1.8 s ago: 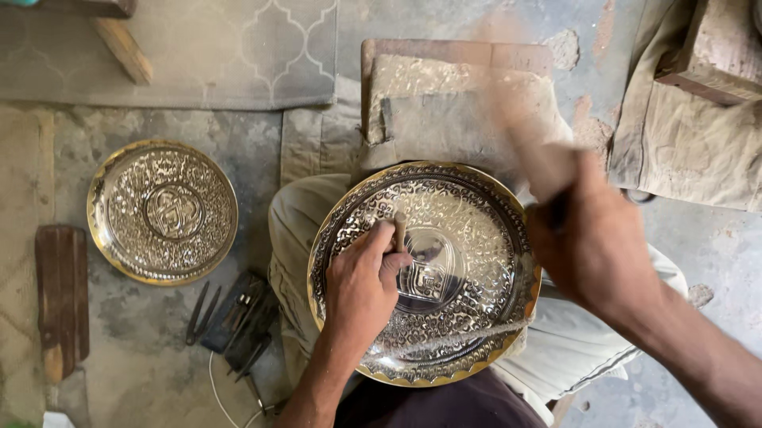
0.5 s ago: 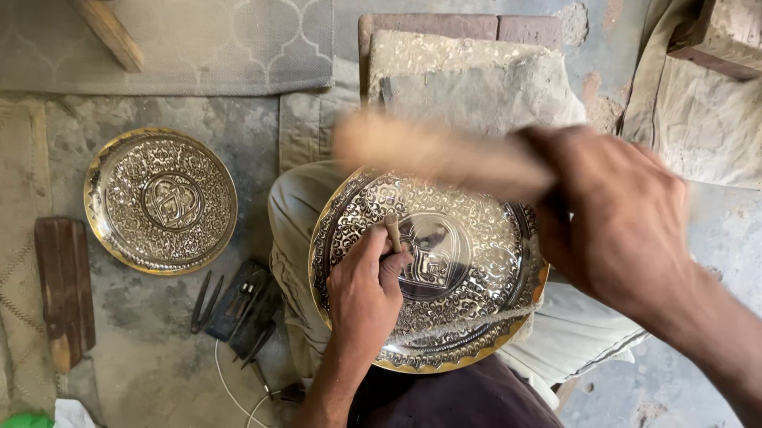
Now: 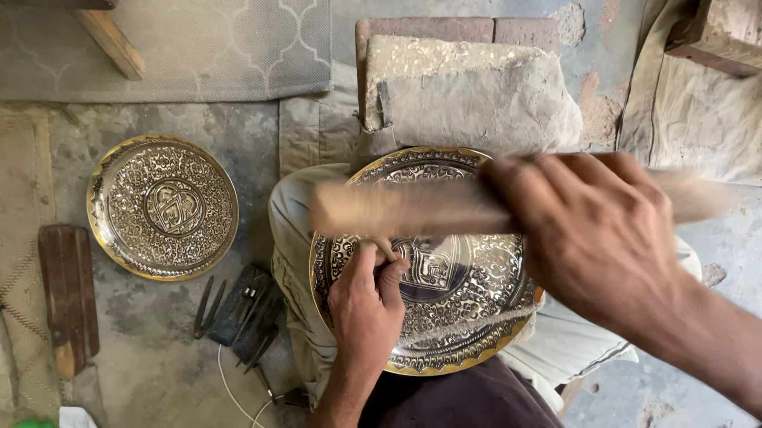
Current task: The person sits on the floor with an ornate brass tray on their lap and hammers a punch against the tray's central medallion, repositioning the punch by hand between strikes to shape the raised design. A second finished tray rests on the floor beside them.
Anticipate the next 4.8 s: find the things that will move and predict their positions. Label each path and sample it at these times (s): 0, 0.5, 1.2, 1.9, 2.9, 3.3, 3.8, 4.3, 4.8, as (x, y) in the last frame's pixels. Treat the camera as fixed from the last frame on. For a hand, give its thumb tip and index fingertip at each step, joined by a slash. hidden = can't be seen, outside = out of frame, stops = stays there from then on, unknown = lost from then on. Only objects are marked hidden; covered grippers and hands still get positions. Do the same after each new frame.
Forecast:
wooden mallet stick: (512, 204) (506, 186) (671, 302) outside (665, 392) (651, 331) (650, 234) (461, 151) (488, 152)
small punch tool: (386, 248) (390, 250) (238, 338) outside (287, 393) (328, 331) (369, 239) (360, 226) (371, 220)
large ornate brass tray: (426, 262) (426, 262) (426, 262) (426, 265) (418, 253) (428, 244) stops
left hand: (403, 256)/(388, 257) (407, 264)/(391, 253) (275, 343)/(250, 331) outside (321, 400)/(305, 382) (360, 340)/(346, 330) (395, 243)/(377, 237) (386, 230)/(371, 238) (394, 226)/(377, 225)
right hand: (515, 193)/(498, 161) (538, 223)/(538, 165) (628, 321)/(666, 317) outside/(638, 415) (606, 393)/(627, 364) (600, 334)/(622, 329) (605, 269)/(637, 231) (498, 171)/(472, 104) (513, 165)/(495, 125)

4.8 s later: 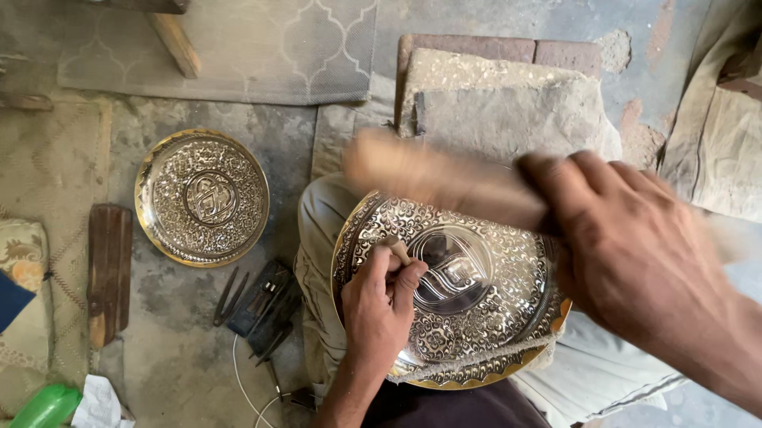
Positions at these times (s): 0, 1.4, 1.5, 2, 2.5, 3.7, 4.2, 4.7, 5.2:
wooden mallet stick: (530, 200) (640, 359) (645, 356) (566, 289) (612, 271) (519, 234) (564, 250) (628, 351) (562, 396)
small punch tool: (401, 253) (456, 270) (465, 277) (437, 274) (441, 267) (411, 270) (437, 266) (487, 301) (493, 336)
left hand: (424, 262)/(407, 258) (452, 288)/(460, 260) (439, 287)/(471, 268) (443, 283)/(446, 260) (443, 286)/(441, 256) (431, 279)/(414, 272) (443, 283)/(439, 263) (449, 295)/(483, 294) (465, 314)/(485, 316)
right hand: (555, 217)/(539, 173) (624, 398)/(663, 364) (635, 387)/(663, 355) (596, 319)/(583, 261) (607, 315)/(596, 255) (575, 258)/(535, 198) (597, 274)/(581, 228) (580, 373)/(613, 344) (565, 422)/(583, 386)

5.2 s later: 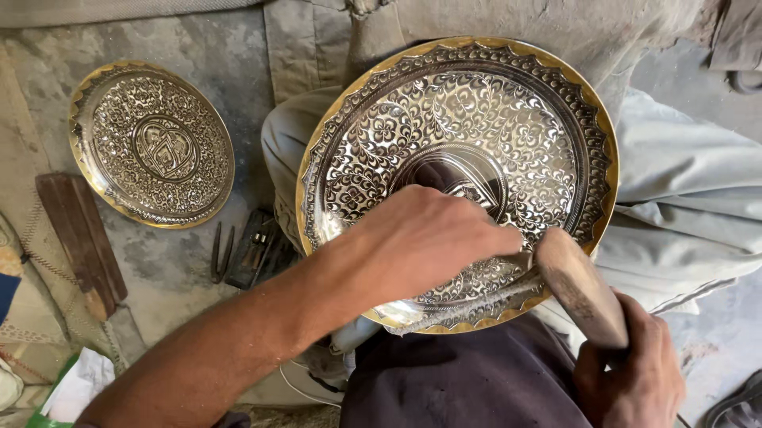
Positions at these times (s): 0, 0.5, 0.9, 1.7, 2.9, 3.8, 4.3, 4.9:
wooden mallet stick: (595, 309) (720, 305) (647, 179) (557, 165) (550, 178) (493, 262) (469, 263) (651, 131)
small punch tool: (514, 258) (501, 214) (446, 188) hidden hidden hidden hidden (414, 200)
left hand: (476, 235)/(502, 235) (449, 215)/(506, 199) (446, 210)/(445, 181) (418, 204)/(400, 201) (426, 229)/(404, 230) (432, 263)/(412, 254) (436, 243)/(425, 241) (441, 216)/(415, 188)
right hand: (598, 335)/(622, 296) (651, 321)/(726, 276) (660, 233)/(671, 163) (660, 175)/(602, 100) (603, 166)/(516, 84) (486, 243)/(408, 175) (517, 253)/(442, 187) (740, 154)/(704, 63)

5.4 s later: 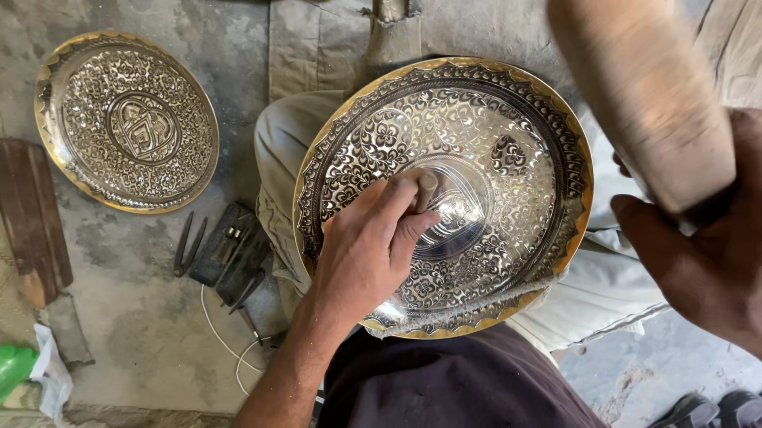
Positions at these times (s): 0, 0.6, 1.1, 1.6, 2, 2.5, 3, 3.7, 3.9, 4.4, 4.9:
wooden mallet stick: (667, 131) (587, 202) (593, 197) (600, 176) (651, 155) (593, 195) (585, 190) (591, 189) (590, 194) (587, 197) (612, 170)
small punch tool: (425, 191) (424, 212) (419, 211) (420, 201) (418, 204) (420, 212) (419, 211) (422, 211) (424, 214) (423, 210) (421, 207)
left hand: (437, 213)/(425, 180) (434, 226)/(436, 175) (432, 220)/(423, 199) (433, 225)/(421, 194) (434, 222)/(423, 195) (438, 225)/(421, 205) (439, 222)/(416, 211) (441, 223)/(417, 213) (442, 224)/(424, 212) (441, 222)/(428, 204) (447, 222)/(423, 208)
right hand: (631, 204)/(661, 127) (639, 225)/(615, 162) (634, 223)/(627, 167) (640, 206)/(626, 144) (621, 215)/(612, 163) (658, 225)/(630, 167) (659, 211)/(639, 157) (674, 215)/(643, 145) (669, 222)/(633, 154) (658, 221)/(628, 148) (640, 217)/(643, 132)

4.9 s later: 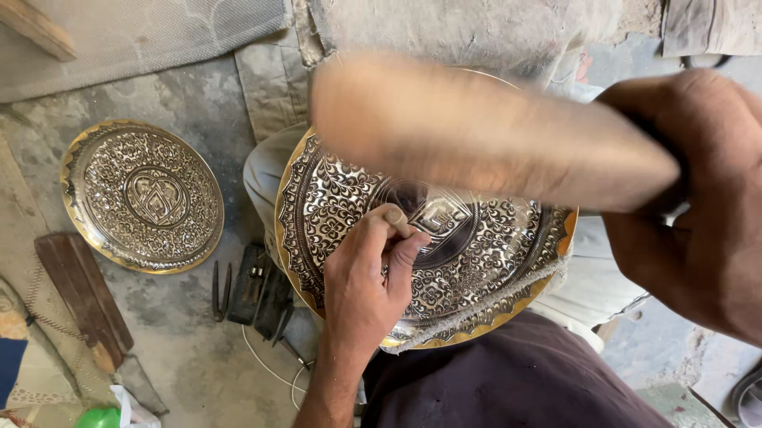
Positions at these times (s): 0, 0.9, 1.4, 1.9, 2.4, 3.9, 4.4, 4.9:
wooden mallet stick: (571, 149) (707, 227) (711, 172) (625, 112) (599, 89) (601, 86) (700, 157) (679, 145)
small punch tool: (399, 224) (302, 263) (393, 220) (386, 222) (389, 215) (400, 207) (392, 204) (415, 196)
left hand: (427, 233)/(401, 225) (344, 263)/(328, 260) (425, 238)/(401, 221) (416, 243)/(387, 239) (414, 235)/(386, 228) (418, 228)/(398, 205) (418, 223)/(396, 198) (433, 222)/(405, 205)
right hand: (614, 189)/(589, 106) (661, 254)/(681, 243) (696, 204)/(737, 134) (637, 149)/(625, 42) (618, 131)/(609, 51) (637, 129)/(621, 61) (656, 188)/(635, 108) (679, 161)/(624, 93)

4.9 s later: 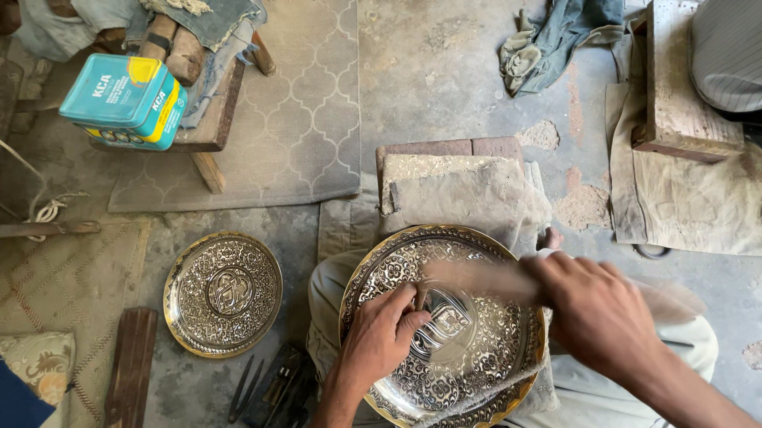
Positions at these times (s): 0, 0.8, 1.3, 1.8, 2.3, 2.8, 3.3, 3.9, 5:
wooden mallet stick: (557, 289) (512, 260) (526, 255) (540, 278) (563, 372) (567, 326) (515, 277) (534, 286) (586, 404)
small punch tool: (420, 297) (388, 305) (392, 306) (424, 301) (464, 326) (399, 304) (402, 315) (416, 315) (469, 353)
left hand: (429, 312)/(415, 302) (410, 310)/(393, 319) (411, 313)/(397, 317) (433, 318)/(423, 301) (437, 331)/(464, 324) (419, 314)/(406, 313) (421, 323)/(406, 321) (431, 325)/(414, 322) (451, 357)/(466, 351)
right hand: (561, 298)/(526, 260) (526, 278)/(503, 232) (512, 266)/(477, 237) (566, 288)/(544, 250) (578, 396)/(577, 348) (566, 344)/(566, 297) (519, 291)/(489, 256) (533, 301)/(510, 263) (568, 411)/(591, 384)

